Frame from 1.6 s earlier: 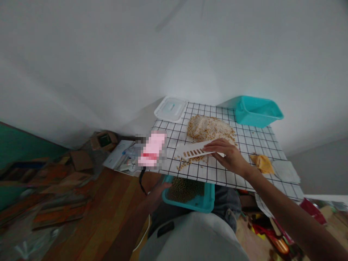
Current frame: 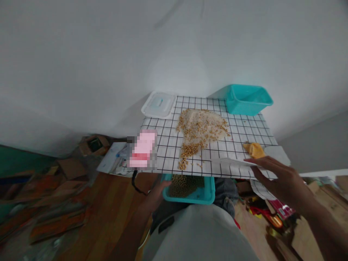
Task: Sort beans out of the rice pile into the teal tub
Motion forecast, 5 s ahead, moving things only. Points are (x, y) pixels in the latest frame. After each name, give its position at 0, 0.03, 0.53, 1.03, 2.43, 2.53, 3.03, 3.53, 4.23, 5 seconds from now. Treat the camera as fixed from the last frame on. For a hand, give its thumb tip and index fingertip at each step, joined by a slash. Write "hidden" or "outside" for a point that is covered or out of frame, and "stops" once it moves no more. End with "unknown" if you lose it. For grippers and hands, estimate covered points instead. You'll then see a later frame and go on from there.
white slotted plastic scraper: (239, 166) (233, 167) (209, 163) (207, 168) (201, 169) (199, 168) (198, 163) (203, 167) (202, 174) (197, 180)
right hand: (254, 169)/(245, 161) (253, 171)/(244, 163) (222, 166)/(214, 158) (221, 173)/(212, 164) (214, 174)/(204, 167) (212, 173)/(202, 165) (212, 166)/(203, 160) (216, 171)/(208, 166) (216, 180)/(208, 174) (212, 183)/(204, 179)

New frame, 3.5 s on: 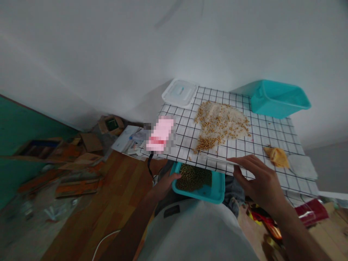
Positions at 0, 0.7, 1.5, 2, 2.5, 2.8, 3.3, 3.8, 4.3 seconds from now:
white slotted plastic scraper: (222, 162) (220, 168) (214, 173) (223, 171) (240, 162) (227, 175) (213, 153) (216, 161) (215, 174)
right hand: (236, 168)/(228, 161) (235, 177)/(227, 170) (229, 178)/(222, 173) (240, 180)/(232, 173) (256, 172)/(250, 164) (243, 184)/(235, 176) (223, 159)/(215, 152) (230, 169)/(221, 161) (231, 182)/(222, 174)

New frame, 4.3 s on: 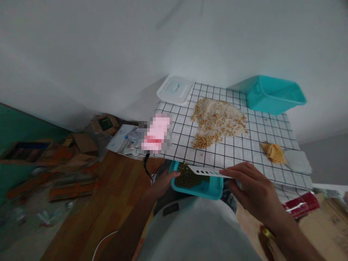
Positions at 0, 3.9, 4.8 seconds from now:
white slotted plastic scraper: (213, 173) (226, 97) (214, 127)
teal tub containing beans: (197, 180) (197, 183) (207, 187)
left hand: (179, 172)/(183, 165) (179, 177)/(183, 168) (191, 180)/(194, 173)
right hand: (230, 180)/(221, 172) (240, 95)/(234, 93) (226, 132)/(217, 128)

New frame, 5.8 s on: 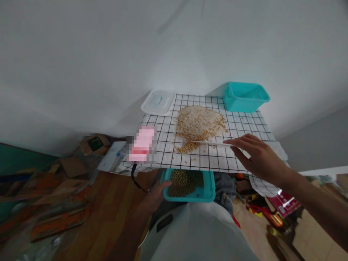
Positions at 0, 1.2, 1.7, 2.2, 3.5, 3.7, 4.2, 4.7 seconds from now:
white slotted plastic scraper: (215, 145) (215, 165) (221, 163) (240, 150) (220, 155) (218, 165) (212, 169) (186, 166)
teal tub containing beans: (189, 185) hidden (190, 185) (201, 187) (201, 186) (200, 185) (199, 185) (186, 185)
right hand: (234, 150)/(224, 144) (230, 173)/(220, 165) (234, 172)/(223, 163) (251, 156)/(246, 149) (236, 162)/(228, 155) (235, 174)/(224, 166) (227, 183)/(216, 171) (198, 175)/(189, 167)

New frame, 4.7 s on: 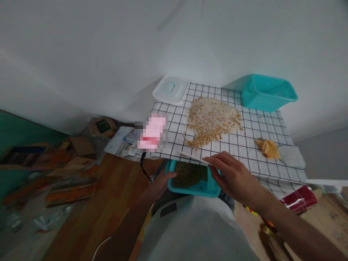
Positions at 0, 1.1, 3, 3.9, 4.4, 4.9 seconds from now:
white slotted plastic scraper: (200, 161) (216, 117) (208, 124) (235, 168) (231, 160) (214, 159)
teal tub containing beans: (194, 178) (193, 178) (196, 178) (212, 180) (208, 181) (196, 178)
pile of rice and beans: (212, 120) (209, 113) (208, 114) (213, 117) stops
left hand: (176, 173)/(181, 167) (176, 171)/(180, 164) (179, 174)/(183, 170) (196, 181)/(197, 179) (192, 182)/(192, 180) (179, 173)/(184, 167)
right hand: (212, 172)/(203, 163) (231, 115)/(226, 113) (227, 122)/(216, 119) (246, 183)/(239, 169) (246, 170)/(235, 160) (227, 165)/(216, 158)

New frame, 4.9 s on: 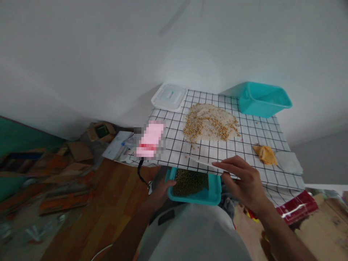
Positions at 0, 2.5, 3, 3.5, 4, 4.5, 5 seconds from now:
white slotted plastic scraper: (211, 167) (203, 138) (202, 151) (192, 171) (254, 157) (223, 168) (240, 158)
right hand: (224, 174)/(214, 166) (215, 137)/(206, 135) (211, 154)/(201, 149) (207, 177)/(195, 169) (264, 164)/(257, 156) (236, 181)/(227, 170) (251, 168)/(242, 158)

